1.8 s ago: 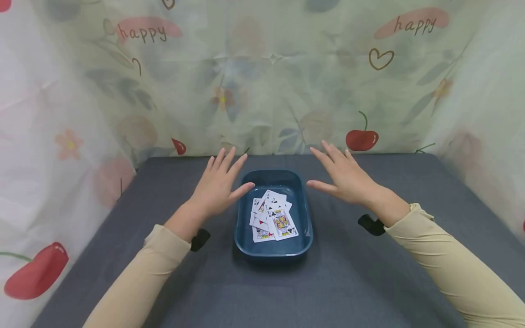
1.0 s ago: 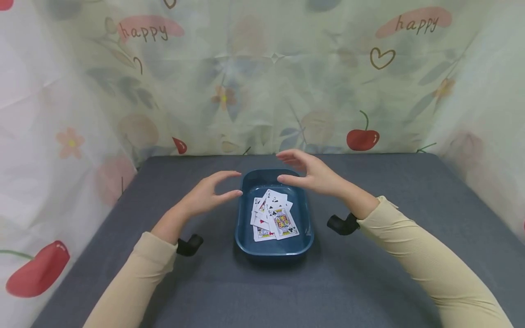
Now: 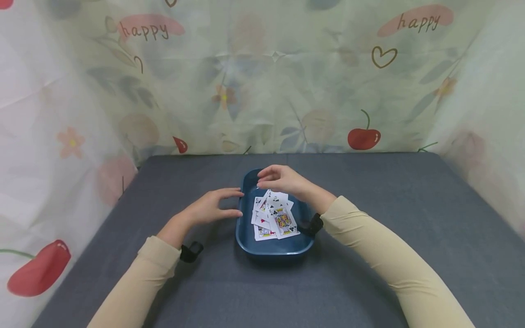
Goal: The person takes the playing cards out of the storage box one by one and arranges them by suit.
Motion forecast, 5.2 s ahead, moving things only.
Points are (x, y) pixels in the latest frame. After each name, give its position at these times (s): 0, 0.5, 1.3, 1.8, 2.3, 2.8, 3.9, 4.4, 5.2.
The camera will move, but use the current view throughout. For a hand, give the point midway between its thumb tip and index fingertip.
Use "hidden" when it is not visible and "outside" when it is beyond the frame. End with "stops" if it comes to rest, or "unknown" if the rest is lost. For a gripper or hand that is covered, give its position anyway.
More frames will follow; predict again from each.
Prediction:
king playing card, black suit: (285, 224) (285, 224) (285, 224) (285, 224) (285, 224) (283, 222) (280, 198) (292, 188) (326, 180)
right hand: (259, 181) (260, 183) (268, 197) (271, 213) (272, 217) (272, 220) (272, 196) (284, 186) (318, 180)

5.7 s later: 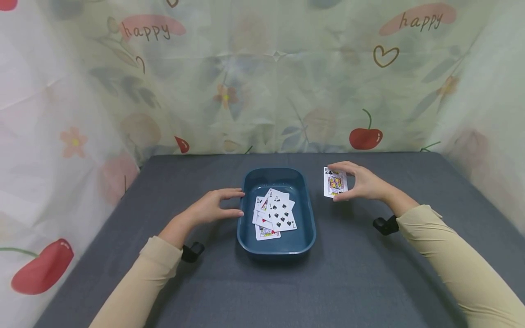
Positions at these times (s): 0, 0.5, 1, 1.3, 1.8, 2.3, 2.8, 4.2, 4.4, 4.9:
king playing card, black suit: (336, 182) (334, 192) (327, 196) stops
nine of spades card: (282, 216) (282, 216) (282, 216) (282, 216) (282, 216) (282, 216) (282, 216) (282, 216) (282, 216) (271, 213)
right hand: (328, 182) (327, 190) (320, 194) (319, 195) (319, 194) (314, 175) (284, 167) (264, 211) (264, 214) (259, 211)

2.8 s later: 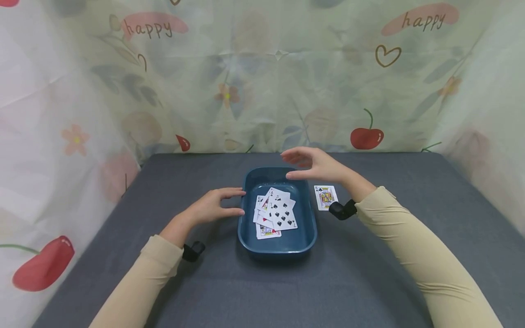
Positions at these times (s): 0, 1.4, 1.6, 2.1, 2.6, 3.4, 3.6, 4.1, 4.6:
nine of spades card: (283, 216) (283, 216) (283, 216) (272, 212) (272, 205) (277, 194) (286, 188) (311, 181) (326, 184)
right hand: (285, 166) (265, 210) (265, 213) (260, 210) (258, 202) (266, 190) (274, 186) (298, 180) (314, 181)

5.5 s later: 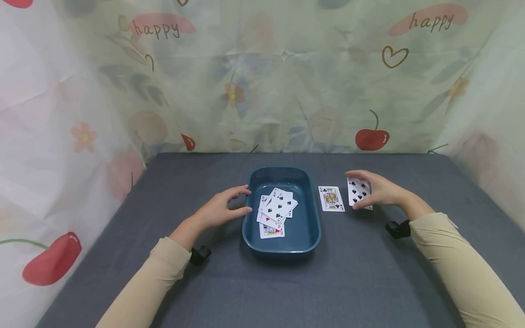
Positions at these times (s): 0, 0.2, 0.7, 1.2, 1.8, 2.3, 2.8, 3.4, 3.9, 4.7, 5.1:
right hand: (346, 189) (348, 192) (346, 194) (346, 196) (335, 184) (310, 169) (276, 165) (266, 180) (269, 192) (272, 199) (271, 195)

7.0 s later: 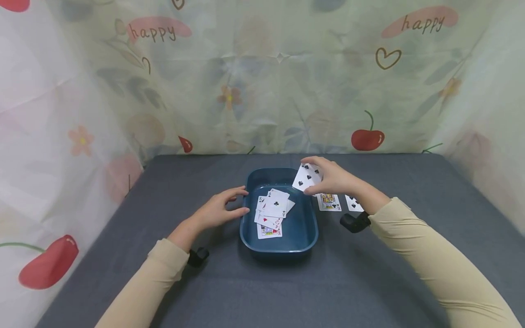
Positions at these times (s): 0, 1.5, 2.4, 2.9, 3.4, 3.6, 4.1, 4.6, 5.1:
seven of spades card: (308, 179) (368, 187) (386, 197) (384, 198) (373, 197) (365, 197) (357, 198) stops
right hand: (302, 175) (360, 185) (375, 195) (375, 196) (364, 195) (356, 195) (349, 196) (348, 195) (337, 182)

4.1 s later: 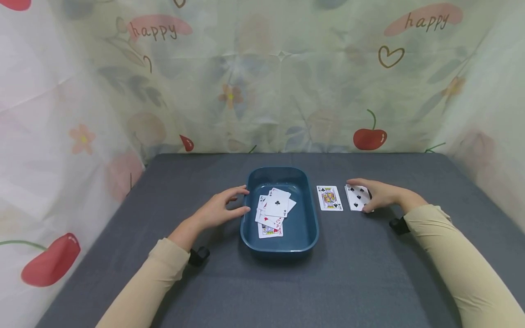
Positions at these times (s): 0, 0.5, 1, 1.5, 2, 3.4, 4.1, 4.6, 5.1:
ace of clubs card: (277, 202) (277, 202) (277, 202) (277, 202) (277, 202) (277, 202) (271, 202) (266, 191) (275, 181)
right hand: (350, 196) (349, 195) (339, 181) (310, 173) (282, 171) (265, 196) (266, 198) (262, 188) (268, 178)

